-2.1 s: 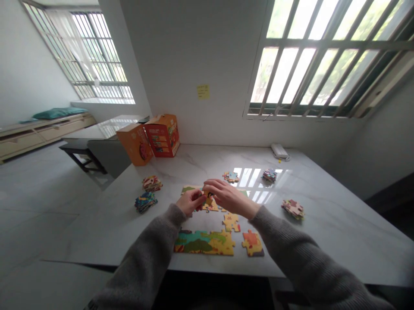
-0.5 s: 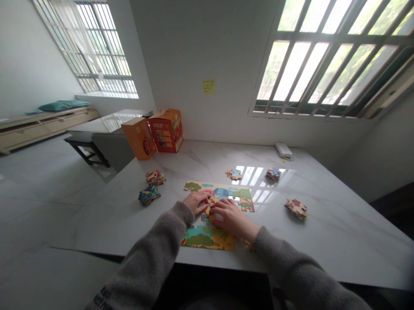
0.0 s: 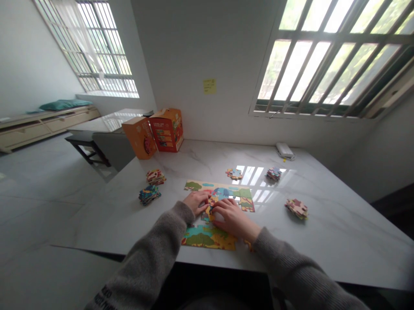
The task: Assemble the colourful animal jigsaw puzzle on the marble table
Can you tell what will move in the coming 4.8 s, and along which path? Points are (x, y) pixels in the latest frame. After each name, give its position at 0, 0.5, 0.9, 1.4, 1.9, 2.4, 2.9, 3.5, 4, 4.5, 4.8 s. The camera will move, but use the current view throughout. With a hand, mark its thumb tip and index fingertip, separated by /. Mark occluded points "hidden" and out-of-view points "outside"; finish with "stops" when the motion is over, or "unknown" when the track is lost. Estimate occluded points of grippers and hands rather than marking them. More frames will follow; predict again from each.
green and yellow puzzle edge section: (219, 239) (219, 239) (219, 239) (212, 237) (213, 233) (212, 232) (213, 233) (211, 233) stops
left hand: (208, 206)/(208, 206) (209, 207)/(210, 206) (207, 220)/(209, 208) (207, 215)/(208, 208) (207, 215)/(208, 209) (208, 215)/(208, 210) (206, 245)/(207, 225) (188, 240)/(191, 230) (191, 238)/(198, 228) (194, 239)/(200, 234) (195, 236)/(200, 236)
right hand: (214, 223)/(213, 215) (215, 222)/(213, 214) (215, 222)/(212, 214) (217, 243)/(214, 230) (215, 245)/(211, 230) (214, 241)/(209, 231) (213, 242)/(209, 232) (213, 241)/(210, 236) stops

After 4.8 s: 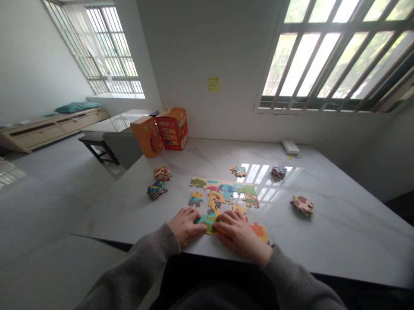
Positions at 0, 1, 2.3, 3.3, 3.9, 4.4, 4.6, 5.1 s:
teal and green puzzle edge section: (200, 223) (198, 225) (187, 220) stops
green and yellow puzzle edge section: (214, 226) (227, 227) stops
yellow puzzle piece: (239, 210) (239, 210) (241, 211) (226, 208) (224, 212) (229, 212) stops
left hand: (200, 230)/(205, 229) (197, 232)/(202, 217) (219, 244)/(225, 236) (219, 244)/(225, 236) (219, 244)/(224, 236) (218, 244)/(225, 236) (218, 244)/(224, 236) (222, 237)/(228, 223)
right hand: (218, 234)/(214, 231) (255, 229)/(247, 220) (246, 219)/(238, 204) (230, 202)/(222, 200) (225, 218)/(219, 209) (232, 212)/(225, 207) (236, 221)/(227, 217) (239, 216)/(230, 215)

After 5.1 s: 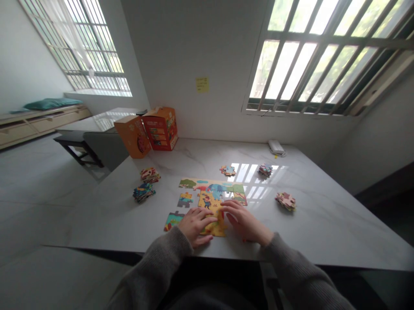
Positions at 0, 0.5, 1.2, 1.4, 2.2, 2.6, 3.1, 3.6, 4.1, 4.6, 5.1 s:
light blue puzzle piece: (228, 171) (227, 170) (225, 171) (218, 184) (215, 192) (215, 191) (215, 190) (214, 194) (213, 192) (215, 193) (217, 191)
left hand: (211, 236)/(217, 222) (212, 235)/(216, 221) (212, 228)/(216, 217) (208, 202)/(206, 202) (208, 188)/(208, 187) (210, 189)/(208, 188) (211, 191)/(208, 184) (211, 191)/(210, 184) (212, 192)/(211, 186) (206, 185)/(208, 184) (205, 188)/(206, 189)
right hand: (227, 215)/(218, 214) (233, 176)/(229, 173) (227, 180)/(227, 170) (219, 195)/(221, 176) (220, 194)/(217, 185) (221, 192)/(224, 192) (219, 194)/(223, 198) (218, 197)/(215, 186) (222, 199)/(219, 184) (222, 202)/(221, 186) (228, 198)/(227, 184)

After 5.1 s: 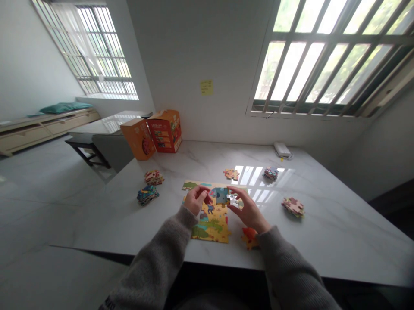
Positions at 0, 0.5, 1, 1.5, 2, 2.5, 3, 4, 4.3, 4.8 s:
light blue puzzle piece: (221, 195) (227, 198) (227, 199) (233, 201) (229, 199) stops
orange puzzle piece: (231, 174) (231, 174) (231, 174) (231, 174) (231, 174) (231, 174) (230, 174) (207, 191) (214, 194) (239, 214)
left hand: (209, 192)/(210, 192) (216, 207)/(220, 207) (217, 211)/(220, 209) (227, 214)/(231, 205) (225, 208)/(228, 199) (204, 194)/(207, 194) (201, 194)/(205, 194) (206, 194)/(201, 195) (208, 196)/(204, 198) (206, 197)/(205, 199)
right hand: (232, 203)/(232, 188) (237, 206)/(235, 200) (238, 207)/(236, 202) (243, 204)/(238, 201) (245, 202)/(241, 195) (243, 185)/(239, 182) (235, 179)/(234, 172) (220, 196)/(211, 191) (221, 202)/(218, 190) (243, 221)/(236, 207)

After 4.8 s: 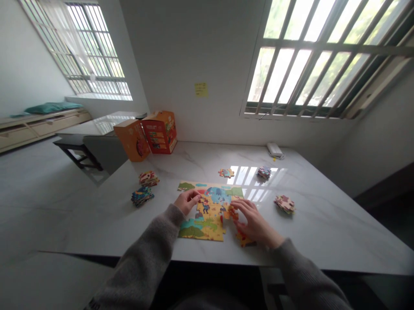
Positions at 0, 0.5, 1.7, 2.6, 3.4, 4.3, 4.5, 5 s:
orange puzzle piece: (233, 212) (227, 215) (232, 207) (211, 205) (194, 198) (195, 196) (193, 196) (190, 198)
left hand: (201, 197)/(200, 199) (202, 199)/(201, 201) (189, 203)/(188, 195) (183, 197)/(185, 195) (190, 204)/(191, 198) (188, 203)/(190, 200) (188, 203)/(190, 199) (177, 196)/(181, 192)
right hand: (237, 219)/(230, 206) (235, 223)/(228, 210) (237, 215)/(236, 198) (216, 213)/(214, 194) (195, 205)/(195, 197) (201, 203)/(195, 203) stops

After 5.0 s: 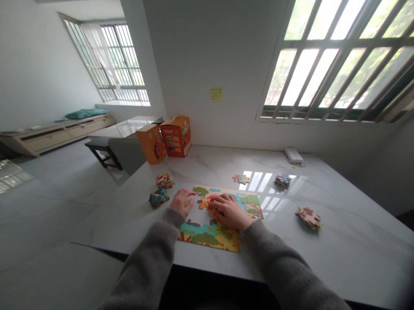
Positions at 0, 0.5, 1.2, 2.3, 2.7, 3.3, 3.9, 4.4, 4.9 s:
blue, yellow and grey puzzle piece: hidden (183, 205) (186, 202) (198, 210) (200, 211) (198, 212) (197, 209) (194, 203) (190, 203)
left hand: (192, 200)/(196, 196) (185, 209)/(183, 200) (185, 208)/(187, 194) (204, 211)/(204, 207) (203, 214)/(204, 209) (199, 214)/(204, 212) (205, 213)/(203, 204) (192, 197)/(189, 196) (189, 197)/(187, 196)

